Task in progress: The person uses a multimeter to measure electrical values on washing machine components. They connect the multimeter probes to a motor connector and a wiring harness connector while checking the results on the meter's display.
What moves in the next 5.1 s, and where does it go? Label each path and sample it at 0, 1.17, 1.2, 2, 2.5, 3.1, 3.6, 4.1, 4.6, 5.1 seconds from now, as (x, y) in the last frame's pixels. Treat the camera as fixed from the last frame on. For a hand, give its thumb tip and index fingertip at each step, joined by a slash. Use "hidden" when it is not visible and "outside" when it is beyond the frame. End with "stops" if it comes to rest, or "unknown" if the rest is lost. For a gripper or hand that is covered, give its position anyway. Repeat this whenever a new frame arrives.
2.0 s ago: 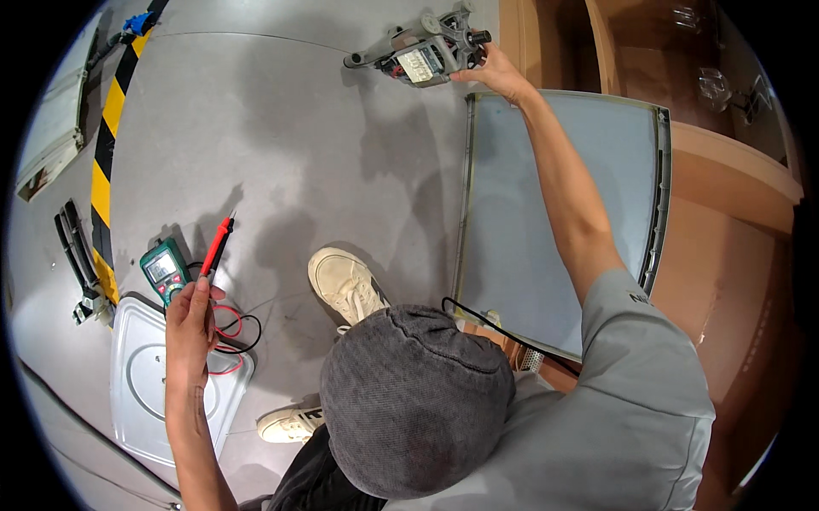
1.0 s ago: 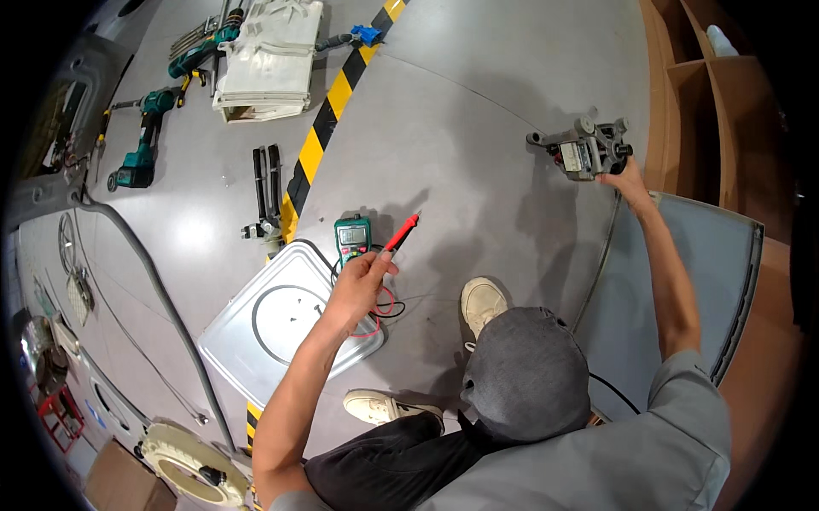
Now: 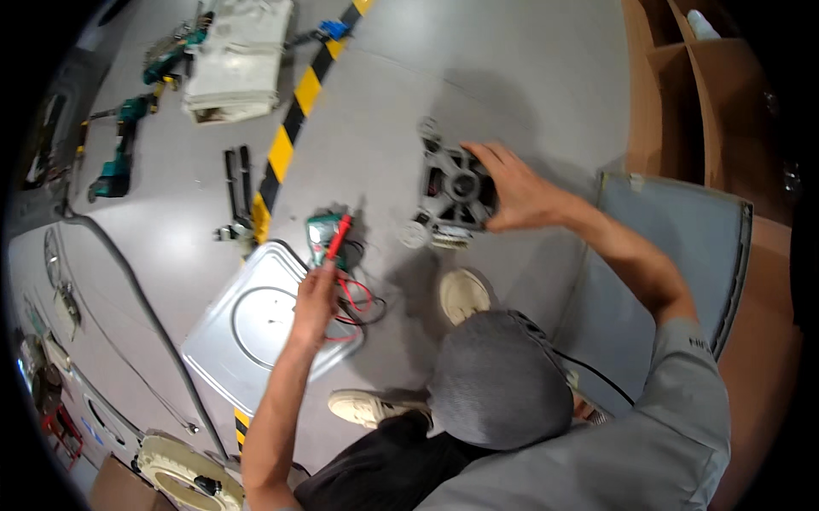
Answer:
gray metal washing machine motor: (456, 190) (446, 209) (445, 209) (439, 174) (443, 159) (442, 154) (463, 166) (466, 177) (461, 180) (457, 190)
red and black test probes: (337, 243) (349, 277) (348, 277) (349, 271) (356, 266) (358, 266) (357, 264) (356, 267) (360, 266) (347, 253)
left hand: (327, 261)/(341, 277) (336, 305)/(351, 317) (336, 304)/(351, 317) (335, 299)/(351, 312) (344, 293)/(358, 310) (346, 292)/(360, 310) (344, 287)/(358, 303) (345, 286)/(359, 303) (353, 293)/(364, 307) (341, 277)/(358, 295)
right hand: (489, 215)/(466, 143) (480, 220)/(468, 139) (479, 222)/(467, 141) (472, 165)/(446, 124) (478, 143)/(451, 102) (480, 143)/(445, 108) (503, 183)/(470, 135) (503, 195)/(480, 120) (500, 198)/(469, 131) (504, 218)/(481, 147)

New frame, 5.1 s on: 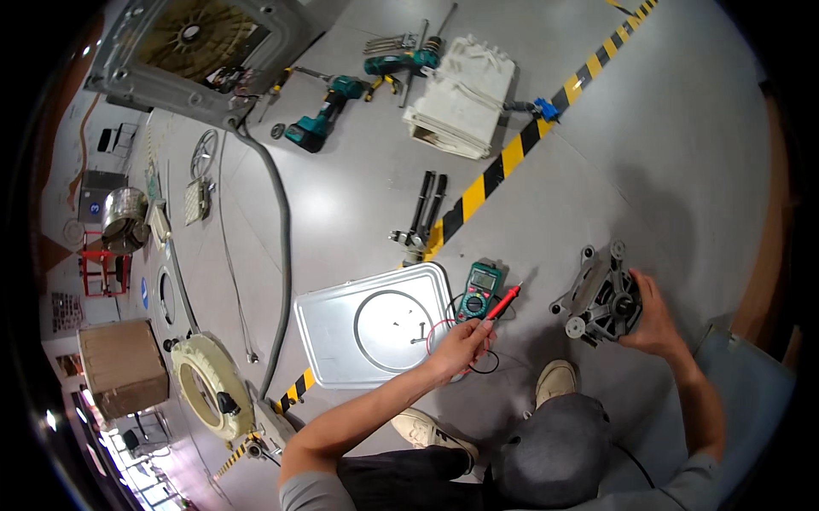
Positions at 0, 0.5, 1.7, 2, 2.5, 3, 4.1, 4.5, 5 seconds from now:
gray metal washing machine motor: (604, 296) (604, 300) (613, 302) (613, 302) (613, 302) (612, 301) (621, 289) (605, 301) (610, 299)
red and black test probes: (502, 305) (501, 299) (519, 355) (510, 356) (502, 350) (503, 345) (506, 339) (505, 335) (496, 335)
left hand: (489, 321)/(491, 341) (491, 322)/(498, 336) (495, 376)/(502, 385) (499, 374)/(506, 378) (496, 362)/(492, 379) (497, 360)/(491, 379) (501, 352)/(495, 371) (501, 348)/(495, 368) (492, 352)/(489, 371)
right hand: (626, 334)/(634, 269) (631, 337)/(641, 268) (520, 359)/(505, 351) (505, 362)/(503, 370) (542, 375)/(542, 370) (601, 334)/(642, 276) (635, 326)/(659, 267) (608, 331)/(641, 274) (624, 332)/(652, 298)

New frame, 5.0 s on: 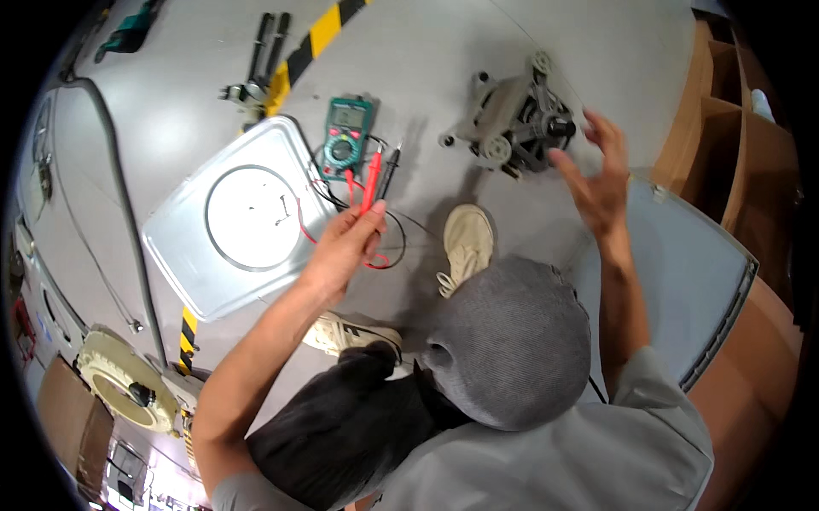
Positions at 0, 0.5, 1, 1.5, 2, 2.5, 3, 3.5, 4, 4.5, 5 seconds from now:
red and black test probes: (379, 180) (428, 127) (460, 139) (442, 151) (442, 153) (437, 147) (441, 128) (439, 121) (445, 119) (454, 113) (563, 13)
green digital multimeter: (346, 137) (346, 137) (355, 125) (356, 125) (346, 121) (357, 125) (363, 121) (359, 122) (361, 125) (364, 124) (299, 98)
left hand: (378, 203)/(381, 231) (418, 176)/(436, 192) (365, 146)/(315, 122) (376, 148)/(333, 126) (368, 132)/(329, 119) (376, 117)/(355, 120) (377, 108)/(364, 113) (375, 109)/(360, 115) (378, 112)/(361, 119) (379, 108)/(365, 113) (286, 72)/(304, 82)
right hand: (556, 157)/(587, 116) (392, 166)/(364, 179) (432, 163)/(456, 195) (430, 190)/(433, 177) (436, 189)/(425, 168) (434, 186)/(428, 166) (445, 159)/(436, 165) (447, 152)/(433, 164) (451, 152)/(440, 166) (459, 141)/(456, 160) (565, 54)/(545, 84)

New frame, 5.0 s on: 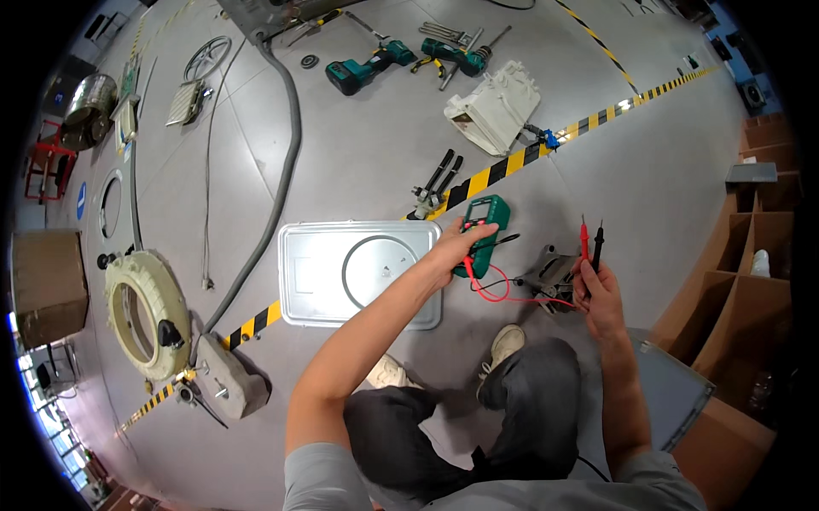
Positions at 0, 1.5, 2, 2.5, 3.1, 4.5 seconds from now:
red and black test probes: (591, 247) hidden hidden hidden hidden outside
green digital multimeter: (482, 234) hidden hidden hidden hidden (301, 30)

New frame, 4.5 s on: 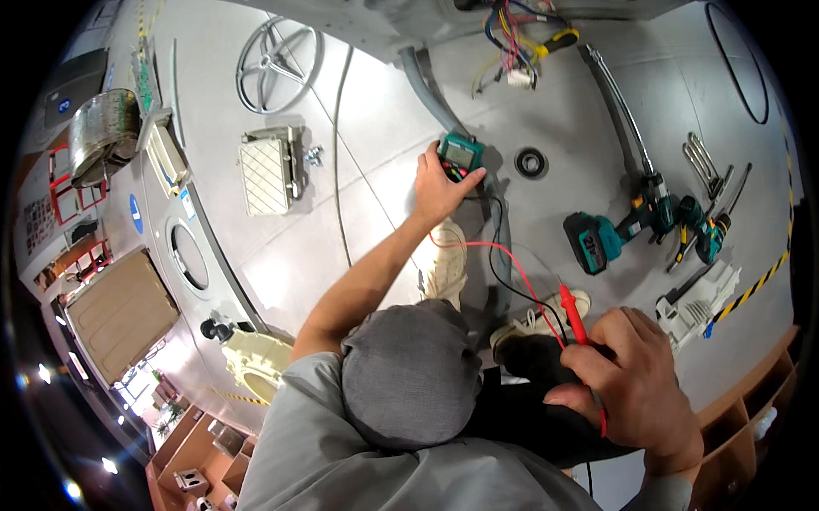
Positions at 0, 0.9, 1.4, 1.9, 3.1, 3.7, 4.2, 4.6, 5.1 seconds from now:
red and black test probes: (575, 321) (610, 313) (604, 307) (602, 294) (595, 266) (593, 263) (593, 265) (595, 271) (597, 278)
white wiring harness connector: (520, 78) (491, 67) (548, 90) (565, 90) (522, 22) (515, 26) (516, 26) (518, 26) (540, 51)
left hand: (479, 172)/(438, 144) (502, 72)/(494, 55) (533, 72)/(529, 82) (550, 69)/(534, 80) (513, 37)/(523, 33) (510, 40)/(511, 37) (511, 42)/(512, 37) (517, 46)/(512, 38) (516, 42)/(529, 54)
right hand: (549, 399)/(581, 362) (585, 382)/(611, 366) (581, 380)/(613, 358) (581, 367)/(610, 335) (582, 330)/(609, 311) (580, 327)/(607, 307) (579, 335)/(606, 307) (579, 341)/(606, 312) (581, 346)/(607, 319)

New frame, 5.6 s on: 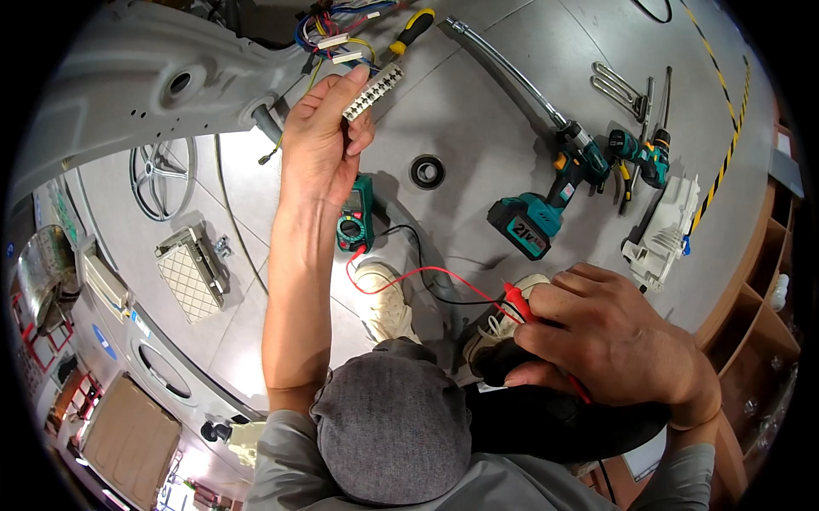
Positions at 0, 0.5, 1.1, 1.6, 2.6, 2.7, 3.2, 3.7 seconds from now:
white wiring harness connector: (372, 93) (367, 91) (388, 110) (387, 108) (293, 105) (293, 106) (317, 96) (355, 110)
left hand: (355, 70)/(358, 92) (351, 76)/(358, 88) (375, 92)/(368, 107) (373, 94)/(366, 105) (313, 96)/(313, 90) (312, 97)/(314, 92) (328, 93)/(336, 85) (335, 106)/(358, 104)
right hand: (521, 380)/(551, 349) (521, 380)/(549, 346) (520, 375)/(548, 341) (514, 367)/(543, 334) (520, 380)/(554, 348) stops

